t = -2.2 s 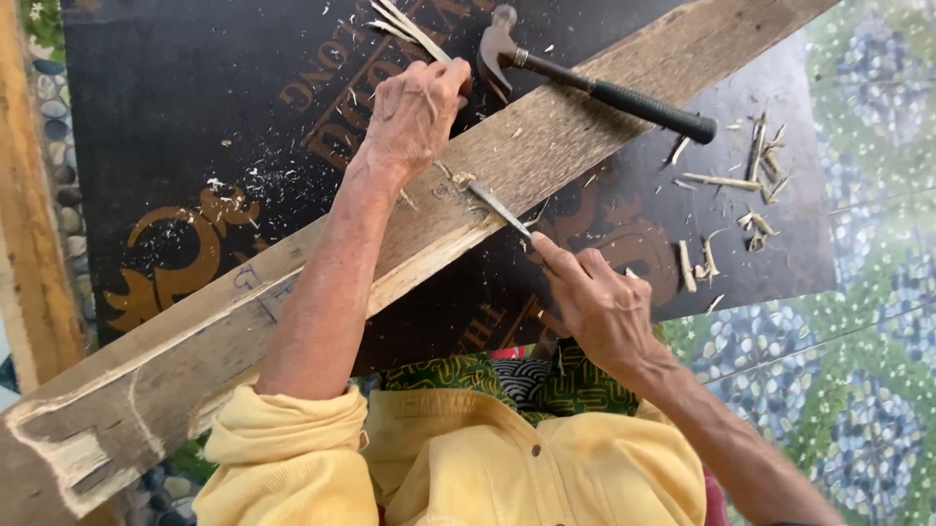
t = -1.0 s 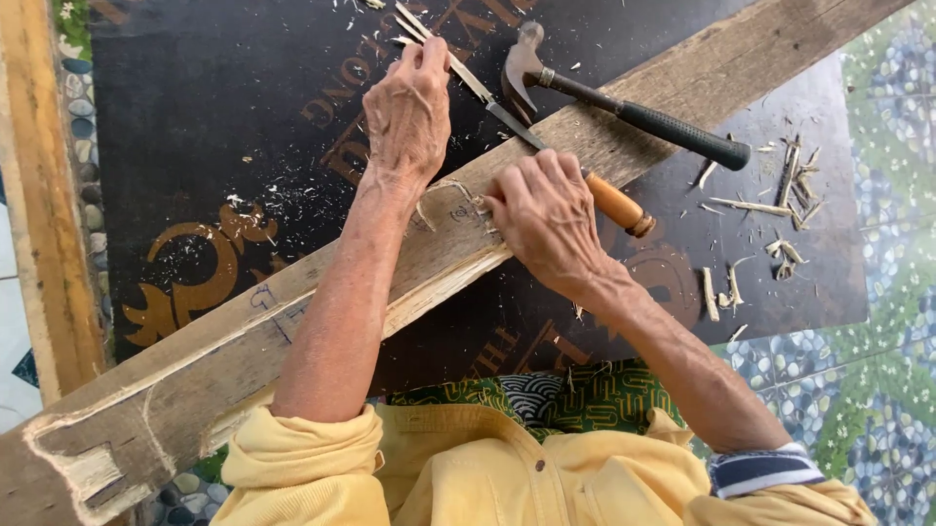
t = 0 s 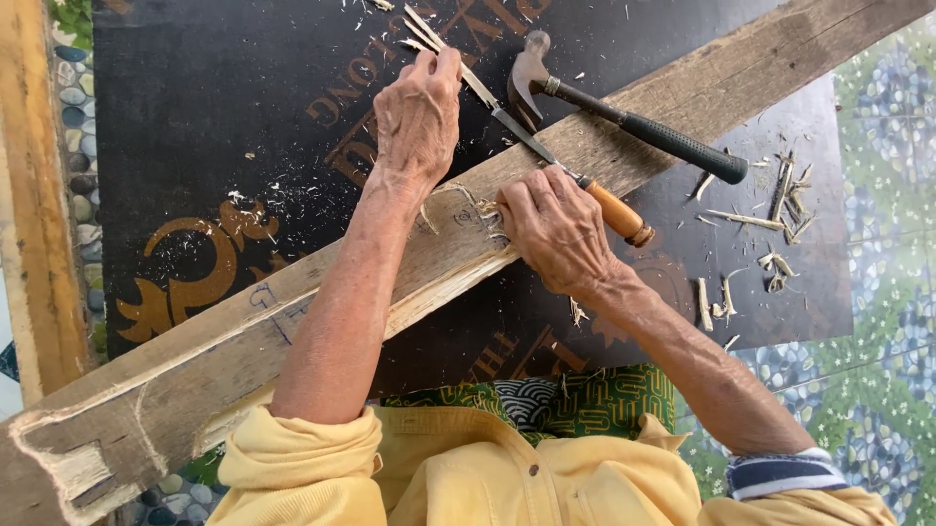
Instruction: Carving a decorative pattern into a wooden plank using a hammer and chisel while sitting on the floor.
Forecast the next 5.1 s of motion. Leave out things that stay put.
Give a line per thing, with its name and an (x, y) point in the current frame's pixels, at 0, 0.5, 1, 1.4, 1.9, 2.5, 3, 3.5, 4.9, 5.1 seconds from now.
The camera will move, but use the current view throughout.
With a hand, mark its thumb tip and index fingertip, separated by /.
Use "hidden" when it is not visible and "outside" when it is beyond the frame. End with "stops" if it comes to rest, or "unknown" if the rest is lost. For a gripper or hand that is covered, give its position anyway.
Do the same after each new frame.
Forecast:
wood-handled chisel: (573, 175) (573, 175) (573, 175) (573, 175) (573, 175) (573, 175) (575, 187) (532, 140) (471, 86) (467, 89)
claw hammer with dark grip: (620, 118) (620, 118) (620, 118) (620, 118) (620, 118) (620, 118) (620, 118) (620, 118) (654, 196) (654, 200)
left hand: (443, 71)/(450, 78) (443, 68)/(448, 84) (442, 69)/(447, 83) (439, 71)/(446, 85) (437, 70)/(445, 83) (452, 65)/(450, 61) (451, 92)/(451, 94) (523, 159)/(535, 93) (479, 91)/(490, 65) (488, 93)/(485, 65)
right hand: (502, 193)/(512, 198) (537, 168)/(508, 153) (500, 205)/(497, 199) (502, 197)/(500, 197) (509, 198)/(510, 195) (580, 157)/(587, 150) (585, 204)/(602, 200) (547, 167)/(558, 148) (647, 193)/(666, 182) (646, 200)/(664, 188)

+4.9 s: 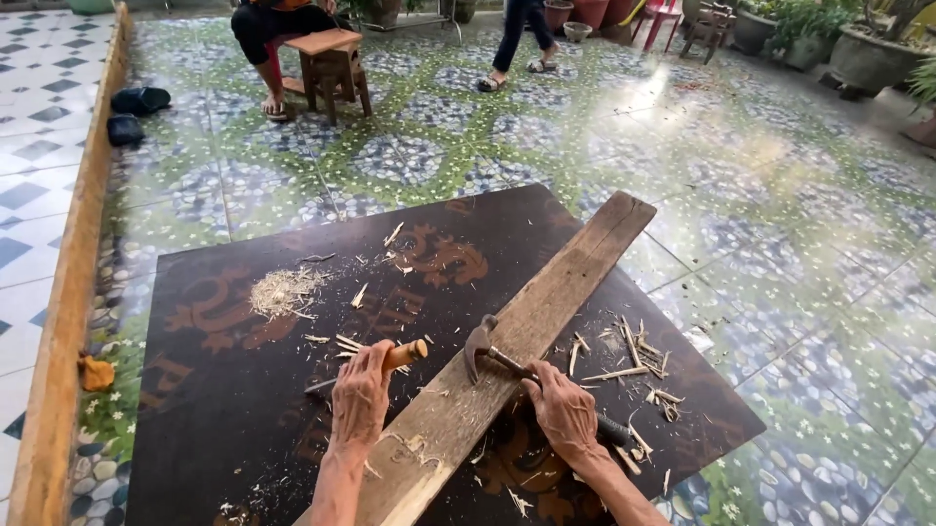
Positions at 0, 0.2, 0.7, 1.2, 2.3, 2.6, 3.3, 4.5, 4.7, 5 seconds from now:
wood-handled chisel: (383, 362) (379, 367) (332, 364) (395, 378) (437, 386) (434, 384) (425, 392) (436, 380) (432, 399) (426, 395)
claw hammer with dark grip: (538, 381) (539, 384) (535, 379) (537, 377) (536, 380) (536, 380) (559, 326) (545, 361) (561, 346) (540, 353)
left hand: (389, 364)/(390, 348) (392, 363)/(385, 349) (341, 350)/(332, 337) (380, 365)/(389, 359) (426, 384)/(431, 394) (426, 380)/(428, 394) (442, 376)/(437, 378) (442, 380)/(438, 381) (452, 380)/(435, 372) (446, 376)/(435, 390)
right hand: (524, 382)/(532, 369) (526, 386)/(533, 374) (522, 379)/(527, 364) (524, 380)/(526, 362) (525, 379)/(527, 364) (525, 379)/(526, 363) (561, 338)/(558, 305) (538, 370)/(507, 354) (553, 333)/(529, 312) (532, 364)/(518, 338)

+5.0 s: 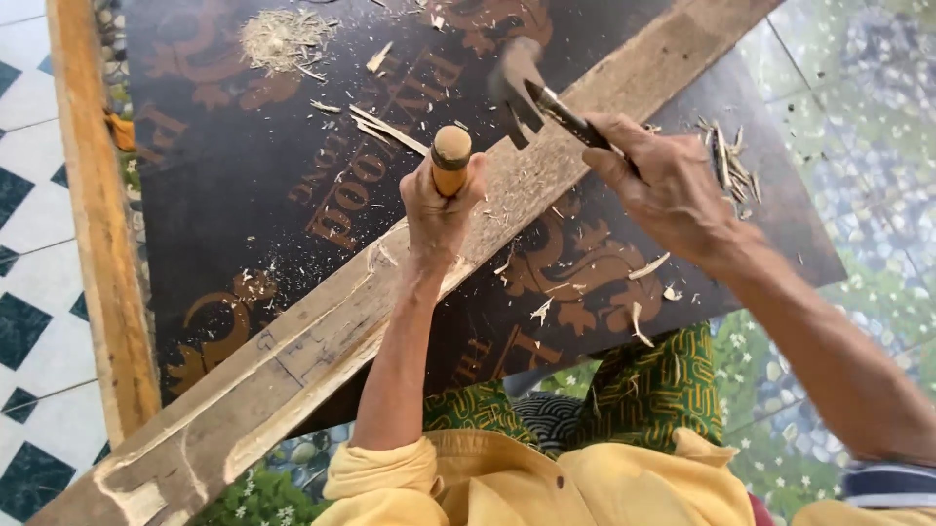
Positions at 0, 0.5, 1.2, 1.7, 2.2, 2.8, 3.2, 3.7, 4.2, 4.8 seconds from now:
wood-handled chisel: (449, 178) (434, 156) (495, 115) (374, 159) stops
claw hammer with dark grip: (607, 146) (564, 145) (561, 138) stops
left hand: (479, 163)/(464, 179) (465, 144)/(461, 142) (529, 128)/(518, 119) (395, 139)/(382, 137) (399, 136)/(382, 133) stops
right hand: (595, 157)/(583, 121) (535, 136)/(551, 135) (538, 140)/(536, 120) (495, 173)/(494, 163) (433, 231)/(436, 224) (450, 191)/(453, 189) (466, 223)/(425, 225) (479, 226)/(444, 224) (426, 221)/(419, 221) (463, 188)/(459, 182)

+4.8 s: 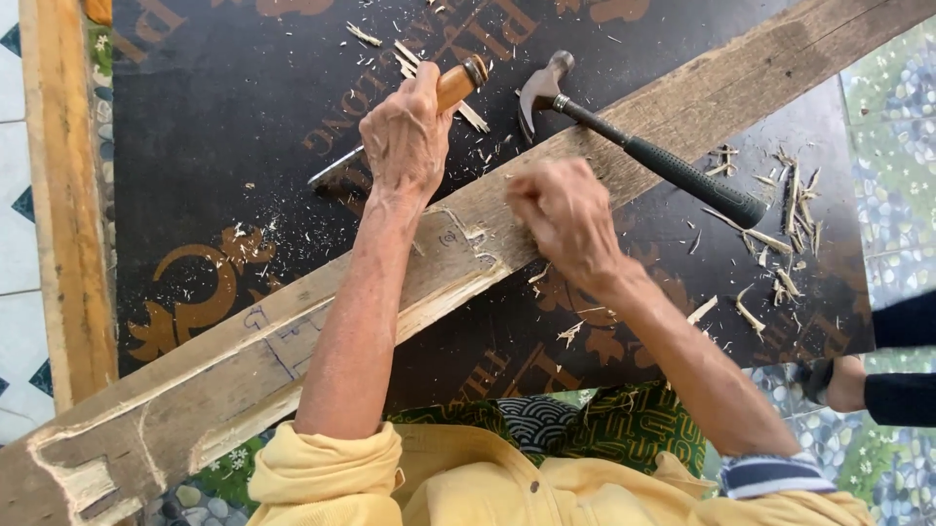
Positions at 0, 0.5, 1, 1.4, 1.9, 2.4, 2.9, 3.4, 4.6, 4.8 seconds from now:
wood-handled chisel: (409, 117) (407, 114) (408, 116) (410, 119) (407, 117) (408, 116) (448, 123) (431, 110) stops
left hand: (451, 94)/(431, 90) (451, 93)/(434, 91) (454, 100)/(441, 91) (449, 93)/(435, 96) (452, 95)/(433, 93) (452, 95)/(433, 90) (494, 116)/(478, 104) (474, 92)/(460, 94) (466, 85)/(456, 90) (465, 86)/(456, 92)
right hand: (519, 188)/(516, 181) (555, 260)/(520, 273) (500, 268)/(506, 197) (509, 293)/(493, 267) (494, 239)/(474, 213) (485, 226)/(475, 219) (502, 141)/(531, 84) (511, 183)/(508, 172) (532, 170)/(521, 170) (527, 173)/(517, 176)

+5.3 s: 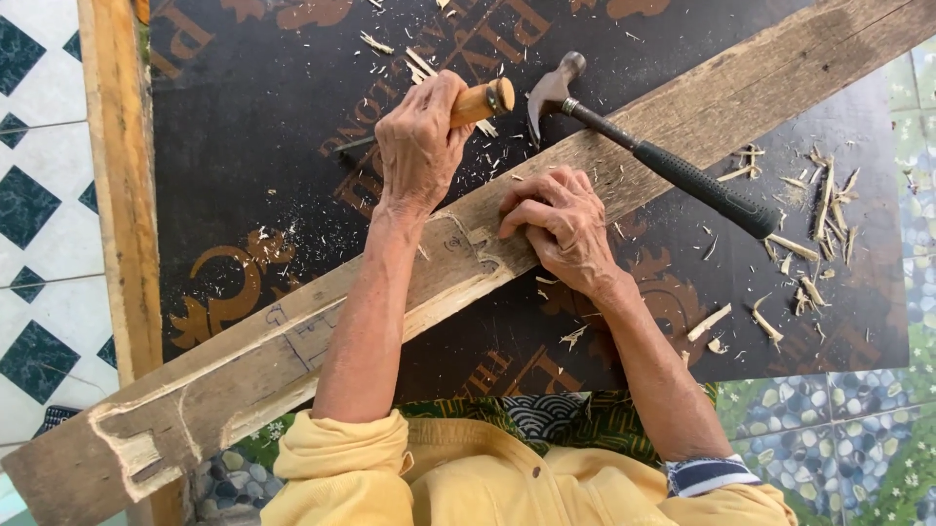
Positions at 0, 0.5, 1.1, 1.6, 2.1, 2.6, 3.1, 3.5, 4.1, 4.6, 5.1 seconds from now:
wood-handled chisel: (434, 117) (434, 118) (435, 126) (435, 120) (434, 120) (436, 121) (437, 117) (437, 120) (417, 118) (424, 121) (436, 136)
left hand: (471, 95)/(458, 102) (470, 99)/(458, 106) (470, 117)/(460, 116) (475, 115)/(462, 109) (470, 99)/(458, 109) (472, 100)/(460, 106) (471, 100)/(461, 104) (474, 97)/(459, 104) (372, 69)/(412, 49) (413, 75)/(410, 54) (436, 108)/(421, 72)
right hand: (540, 220)/(504, 232) (533, 216)/(506, 218) (509, 223)/(521, 212) (508, 218)/(516, 216) (518, 206)/(519, 211) (531, 192)/(521, 189) (554, 191)/(519, 168) (551, 194)/(533, 185) (558, 189)/(539, 190) stops

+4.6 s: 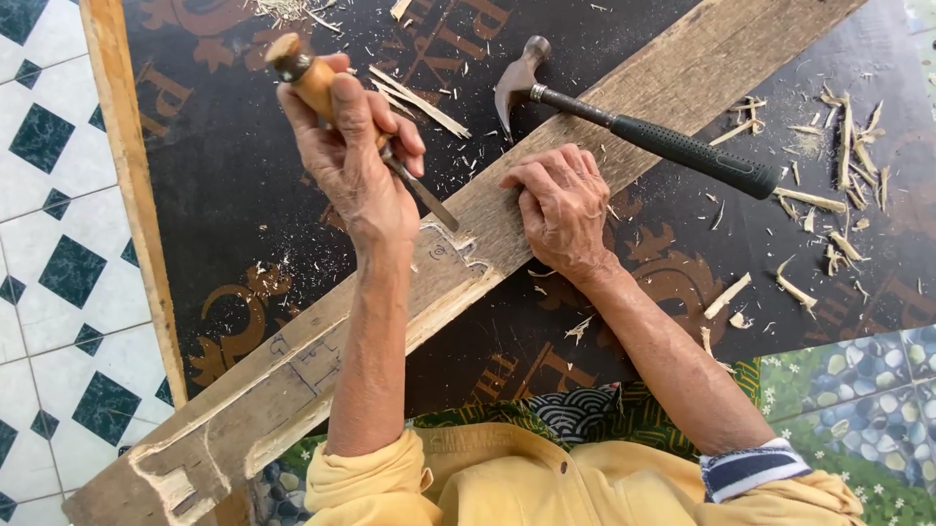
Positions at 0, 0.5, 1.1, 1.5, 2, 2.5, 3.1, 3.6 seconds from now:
wood-handled chisel: (369, 134) (380, 148) (391, 164) (397, 161) (405, 158) (416, 144) (420, 149) (427, 152)
left hand: (343, 92)/(344, 72) (367, 121)/(358, 87) (399, 140)/(383, 118) (412, 143)/(408, 114) (424, 136)/(414, 110) (436, 122)/(407, 96) (451, 132)/(399, 99) (462, 125)/(451, 129)
right hand: (529, 178)/(511, 184) (533, 177)/(511, 184) (532, 175)/(514, 184) (532, 173)/(512, 183) (531, 172)/(511, 182) (531, 172)/(511, 183) (528, 179)/(508, 186) (592, 148)/(615, 137)

